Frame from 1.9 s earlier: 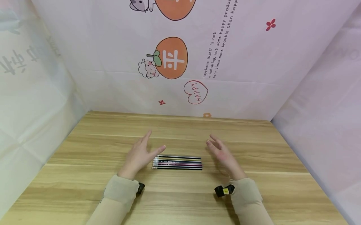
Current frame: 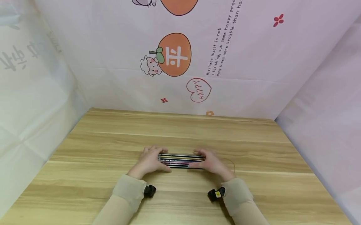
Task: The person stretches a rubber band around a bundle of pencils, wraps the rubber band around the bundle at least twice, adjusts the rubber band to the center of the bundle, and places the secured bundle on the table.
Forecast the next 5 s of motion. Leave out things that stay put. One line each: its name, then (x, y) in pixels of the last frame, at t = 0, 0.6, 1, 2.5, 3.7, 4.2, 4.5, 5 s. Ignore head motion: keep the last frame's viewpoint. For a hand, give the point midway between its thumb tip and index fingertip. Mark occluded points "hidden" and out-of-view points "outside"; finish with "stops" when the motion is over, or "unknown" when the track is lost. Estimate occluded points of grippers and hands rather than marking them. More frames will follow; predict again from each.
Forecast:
bundle of striped pencils: (181, 161) (181, 161) (181, 160) (182, 157) (184, 151) (183, 150) (183, 150) (185, 153)
left hand: (174, 160) (174, 161) (174, 161) (175, 161) (179, 150) (177, 149) (176, 149) (178, 152)
right hand: (195, 157) (194, 162) (196, 163) (197, 159) (200, 149) (201, 148) (208, 149) (219, 151)

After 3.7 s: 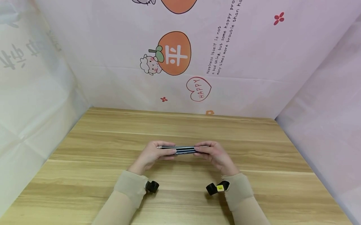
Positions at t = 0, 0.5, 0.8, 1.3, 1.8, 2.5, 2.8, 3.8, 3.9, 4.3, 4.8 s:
tan rubber band: (228, 166) (228, 166) (228, 166) (228, 166) (228, 166) (227, 168) (227, 167) (225, 149) (225, 148) (222, 147) (213, 147)
right hand: (199, 148) (201, 147) (207, 148) (219, 150) (229, 155) (231, 162) (230, 157) (229, 142) (229, 142) (227, 140) (220, 139)

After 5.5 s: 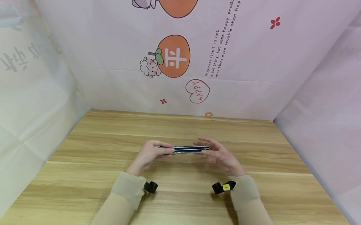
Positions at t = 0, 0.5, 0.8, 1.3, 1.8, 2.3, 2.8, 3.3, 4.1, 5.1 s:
bundle of striped pencils: (183, 149) (185, 150) (187, 148) (190, 148) (194, 145) (191, 140) (189, 141) (185, 146) (185, 150) (189, 144)
tan rubber band: (204, 148) (200, 149) (201, 149) (204, 147) (206, 142) (202, 136) (201, 138) (202, 143) (201, 149) (203, 142)
left hand: (177, 149) (178, 149) (178, 148) (181, 148) (184, 147) (181, 142) (179, 140) (179, 145) (181, 150) (179, 145)
right hand: (203, 145) (199, 148) (197, 148) (198, 144) (205, 136) (213, 133) (212, 132) (203, 138) (201, 141) (204, 135)

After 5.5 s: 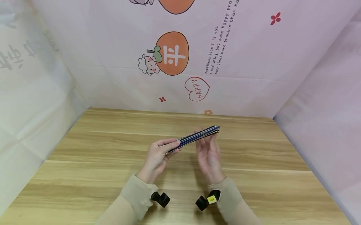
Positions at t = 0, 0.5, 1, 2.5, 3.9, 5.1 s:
bundle of striped pencils: (192, 138) (191, 138) (185, 142) (185, 142) (185, 144) (187, 146)
tan rubber band: (204, 133) (205, 134) (201, 140) (202, 141) (200, 143) (197, 146)
right hand: (216, 130) (218, 127) (204, 139) (205, 143) (199, 139) (201, 146)

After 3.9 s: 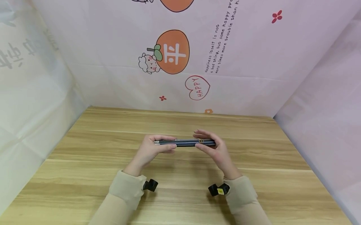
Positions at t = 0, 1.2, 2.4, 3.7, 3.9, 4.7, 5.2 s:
tan rubber band: (200, 142) (197, 145) (197, 149) (189, 147) (188, 145) (188, 148) (186, 150)
left hand: (179, 143) (181, 144) (186, 148) (184, 146) (181, 145) (171, 145) (169, 148)
right hand: (200, 138) (202, 145) (196, 152) (203, 148) (206, 145) (211, 148) (210, 151)

